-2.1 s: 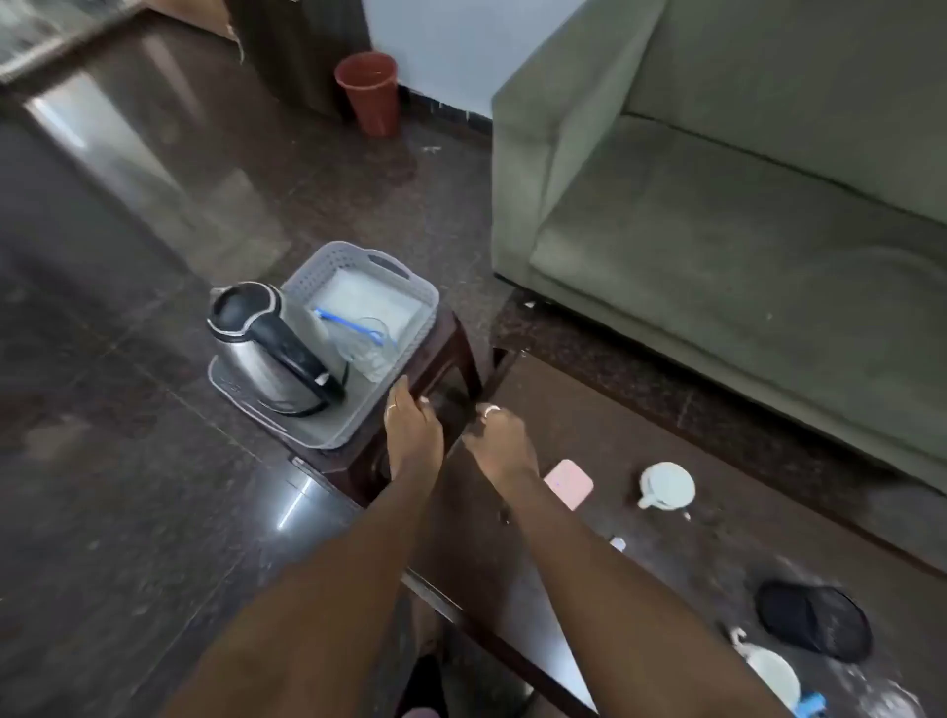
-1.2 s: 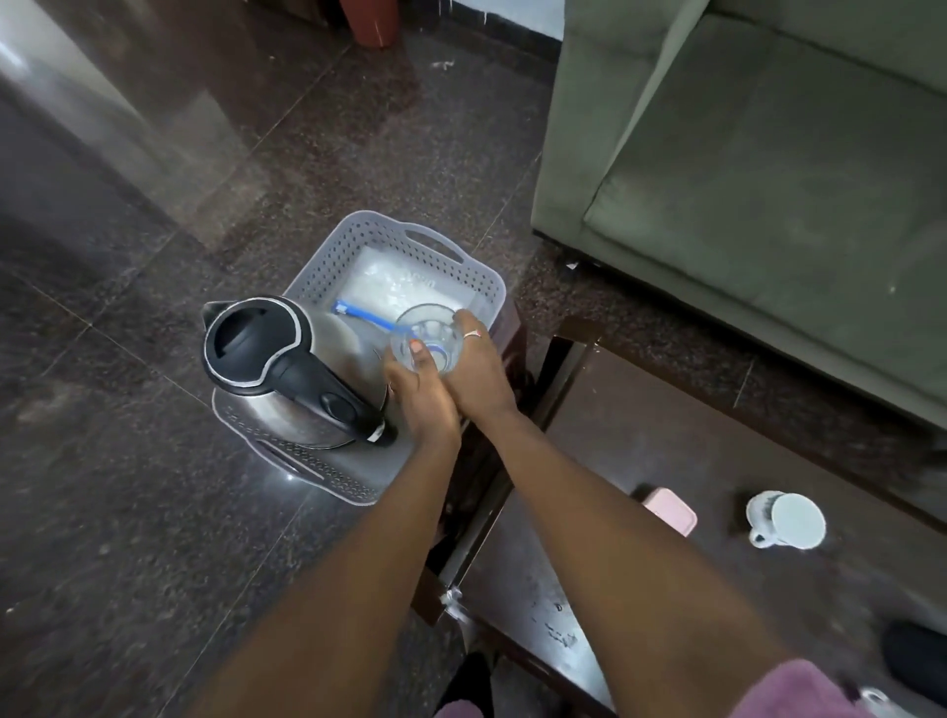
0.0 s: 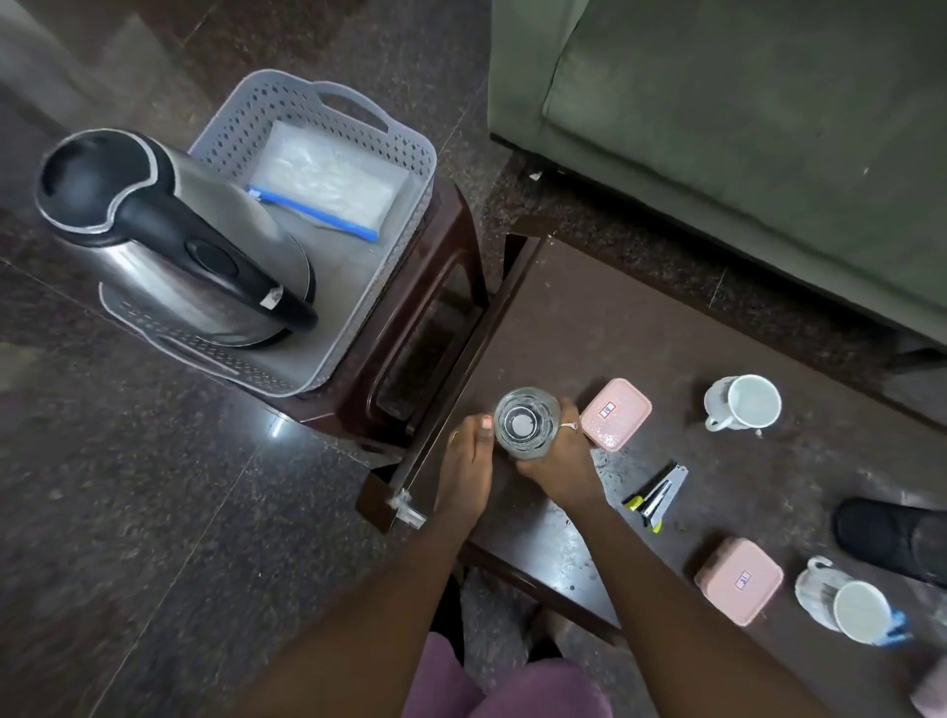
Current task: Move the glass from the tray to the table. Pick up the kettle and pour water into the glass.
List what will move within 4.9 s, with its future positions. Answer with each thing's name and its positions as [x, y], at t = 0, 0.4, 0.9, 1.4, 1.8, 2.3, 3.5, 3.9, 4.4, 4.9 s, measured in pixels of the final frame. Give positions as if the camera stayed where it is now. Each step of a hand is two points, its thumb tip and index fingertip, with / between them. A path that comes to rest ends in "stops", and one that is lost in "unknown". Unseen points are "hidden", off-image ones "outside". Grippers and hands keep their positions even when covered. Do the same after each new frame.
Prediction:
steel kettle with black handle: [178, 244] [178, 244] [174, 246] [235, 119] [658, 408] [657, 505] [640, 528] [654, 534] stops
left hand: [485, 421]/[495, 420] [343, 415]/[333, 384] [345, 433]/[273, 363] [332, 416]/[300, 364] [434, 473]/[438, 440] [469, 478]/[465, 426] [462, 502]/[472, 443] [463, 502]/[473, 445] [467, 509]/[474, 448] [463, 510]/[476, 448]
right hand: [513, 460]/[540, 407] [359, 333]/[384, 301] [192, 288]/[214, 277] [303, 120]/[339, 127] [726, 417]/[755, 418] [692, 514]/[720, 511] [614, 481]/[639, 481] [632, 487]/[656, 489] [640, 488]/[664, 491] [654, 508]/[673, 513]

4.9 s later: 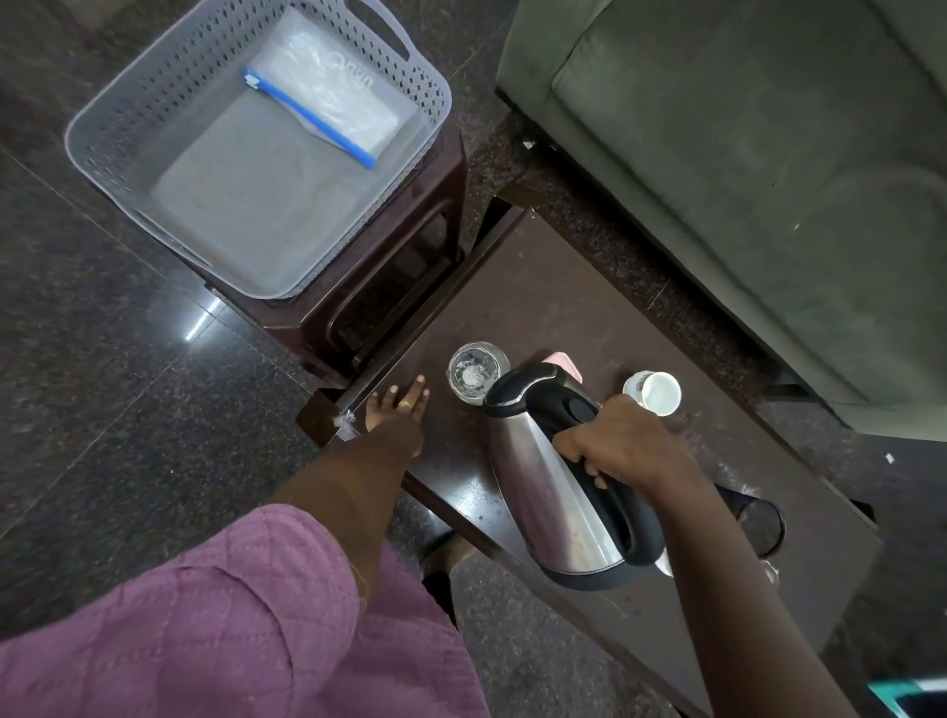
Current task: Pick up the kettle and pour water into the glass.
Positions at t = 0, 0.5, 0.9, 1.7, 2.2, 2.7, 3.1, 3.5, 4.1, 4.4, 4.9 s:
steel kettle with black handle: [565, 477] [561, 476] [562, 477] [565, 482] [566, 483] [563, 481] [551, 476] [530, 411] [330, 126] [243, 125] [227, 145]
left hand: [403, 438]/[425, 387] [402, 438]/[424, 387] [406, 436]/[423, 389] [406, 438]/[422, 391] [406, 437]/[423, 392] [406, 440]/[422, 391] [409, 434]/[425, 387] [414, 374]/[419, 324] [175, 240]/[147, 182] [162, 237]/[125, 186] [168, 238]/[131, 187]
right hand: [572, 452]/[586, 457] [566, 449]/[577, 454] [569, 447]/[581, 454] [571, 450]/[584, 454] [570, 449]/[582, 457] [570, 452]/[583, 462] [569, 478]/[584, 484] [591, 469]/[613, 464] [338, 182]/[377, 183] [251, 173]/[290, 166] [235, 186]/[241, 179]

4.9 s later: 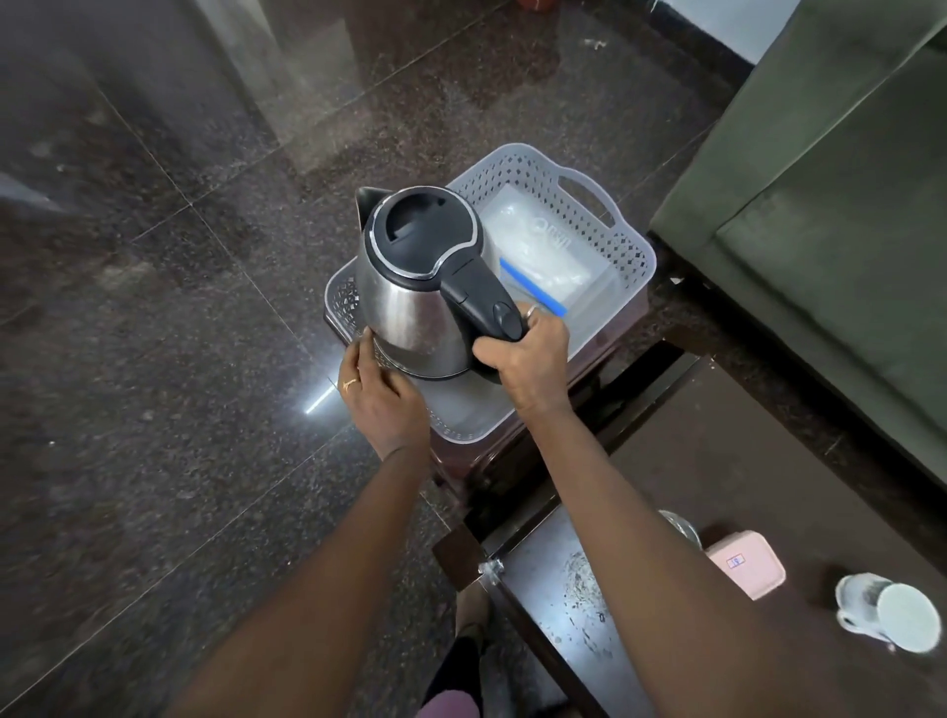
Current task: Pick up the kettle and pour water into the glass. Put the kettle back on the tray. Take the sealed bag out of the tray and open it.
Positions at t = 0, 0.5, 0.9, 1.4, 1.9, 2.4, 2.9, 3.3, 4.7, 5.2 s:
clear drinking glass: [681, 529] [681, 529] [657, 539] [834, 688] outside outside outside outside hidden hidden
steel kettle with black handle: [428, 286] [387, 283] stops
left hand: [386, 376]/[368, 332] [528, 460]/[533, 410] [601, 538]/[623, 486] [777, 632]/[809, 608] outside [940, 676]/outside outside [913, 659]/[927, 617] [531, 293]/[514, 274] [524, 290]/[501, 276]
right hand: [473, 348]/[486, 347] [570, 440]/[604, 390] [631, 550]/[646, 496] [768, 680]/[811, 629] outside outside outside [940, 683]/outside [573, 289]/[575, 293] [556, 277]/[551, 277]

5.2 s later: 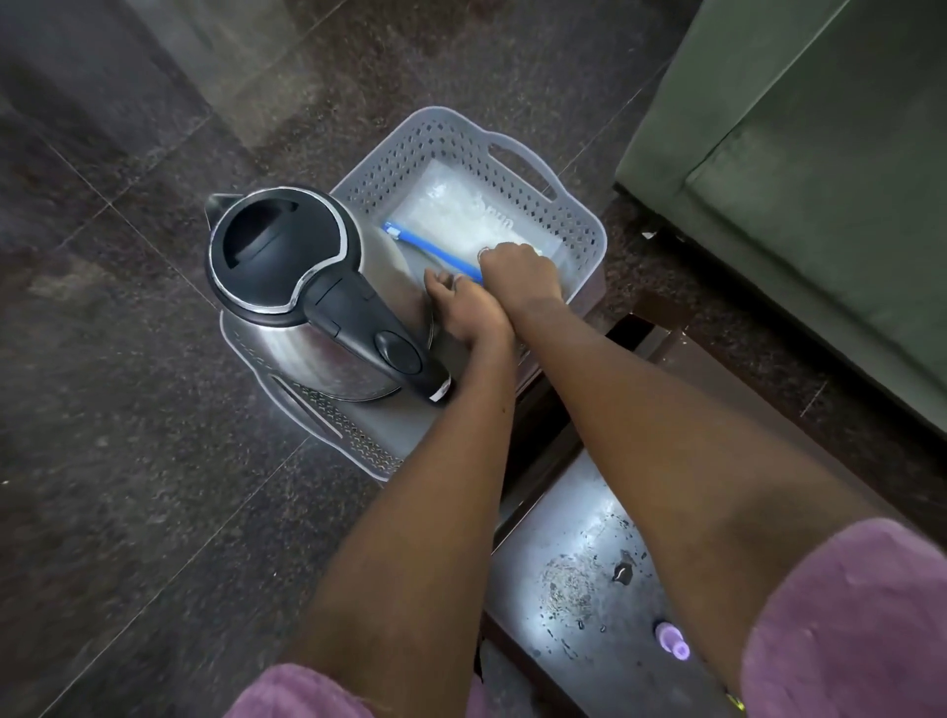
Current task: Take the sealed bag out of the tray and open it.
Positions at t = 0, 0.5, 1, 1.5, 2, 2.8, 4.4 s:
clear zip bag with blue seal: [466, 222] [543, 151] [836, 544] outside outside outside outside
left hand: [462, 284]/[436, 269] [582, 210]/[526, 194] [809, 543]/[817, 547] [859, 670]/[847, 609] outside [928, 635]/outside outside
right hand: [497, 266]/[494, 265] [614, 249]/[609, 236] [901, 591]/[872, 586] outside outside outside outside

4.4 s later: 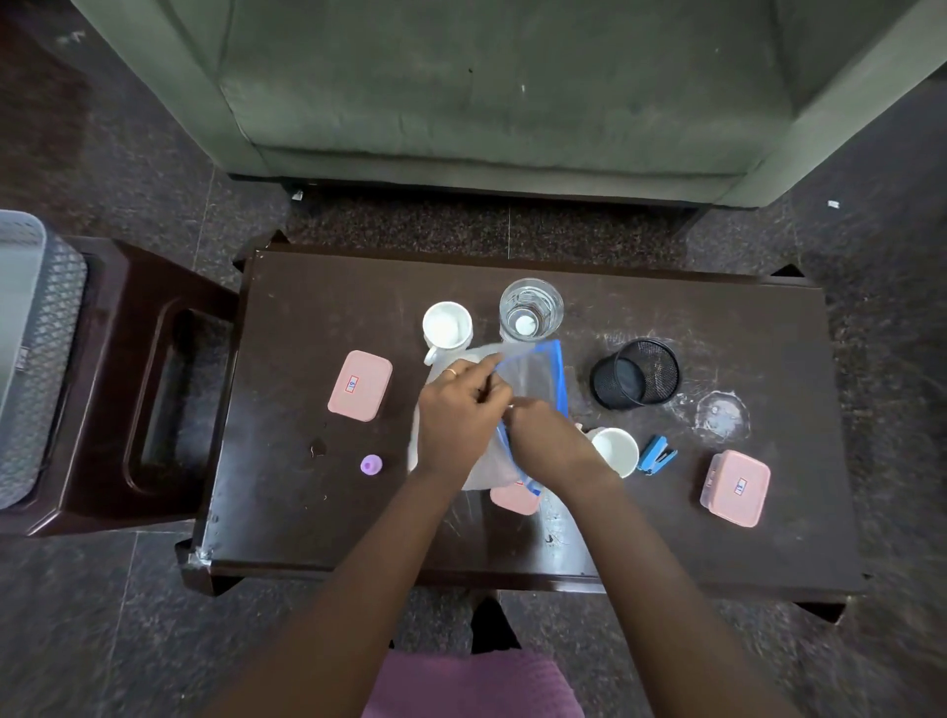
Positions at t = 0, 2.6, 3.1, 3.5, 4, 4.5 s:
clear zip bag with blue seal: [496, 407] [524, 423] [527, 419] [528, 407] [538, 410] [545, 418]
white folded tissues: hidden hidden hidden hidden [595, 417] [605, 468]
left hand: [489, 378]/[501, 358] [568, 419]/[581, 393] [572, 433]/[584, 410] [579, 409]/[578, 390] [575, 397]/[585, 383] [576, 399]/[584, 384]

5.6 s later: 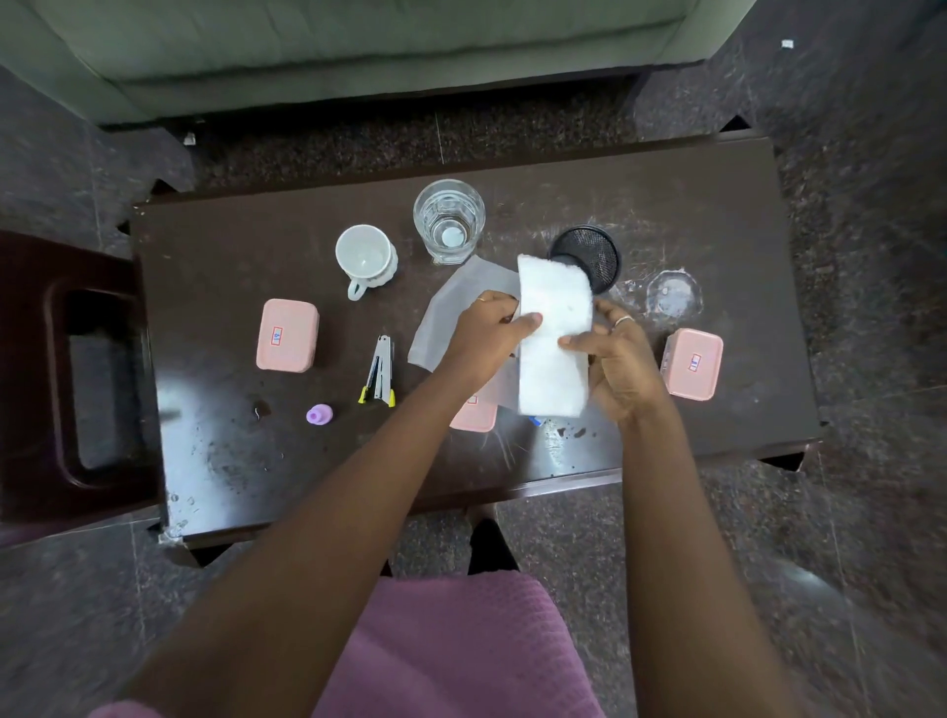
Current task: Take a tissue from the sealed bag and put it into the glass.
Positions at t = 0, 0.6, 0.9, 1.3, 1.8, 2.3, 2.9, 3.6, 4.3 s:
clear zip bag with blue seal: [471, 318] [489, 322] [488, 320] [486, 325] [487, 330] [503, 326] [496, 327] [495, 327] [478, 336]
white folded tissues: [553, 336] [564, 353] [560, 347] [581, 308] [553, 303] [613, 254] [584, 264] [565, 261] [577, 263]
left hand: [536, 309]/[526, 328] [519, 317]/[530, 313] [515, 307]/[525, 308] [516, 296]/[526, 304] [516, 309]/[527, 302] [518, 308]/[526, 292] [508, 311]/[522, 294] [513, 310]/[529, 291] [497, 316]/[517, 282]
right hand: [557, 345]/[573, 301] [585, 340]/[577, 328] [569, 331]/[575, 303] [607, 308]/[611, 287] [565, 296]/[568, 283] [624, 247]/[626, 236] [600, 247]/[587, 231] [603, 251]/[597, 234] [552, 297]/[566, 303]

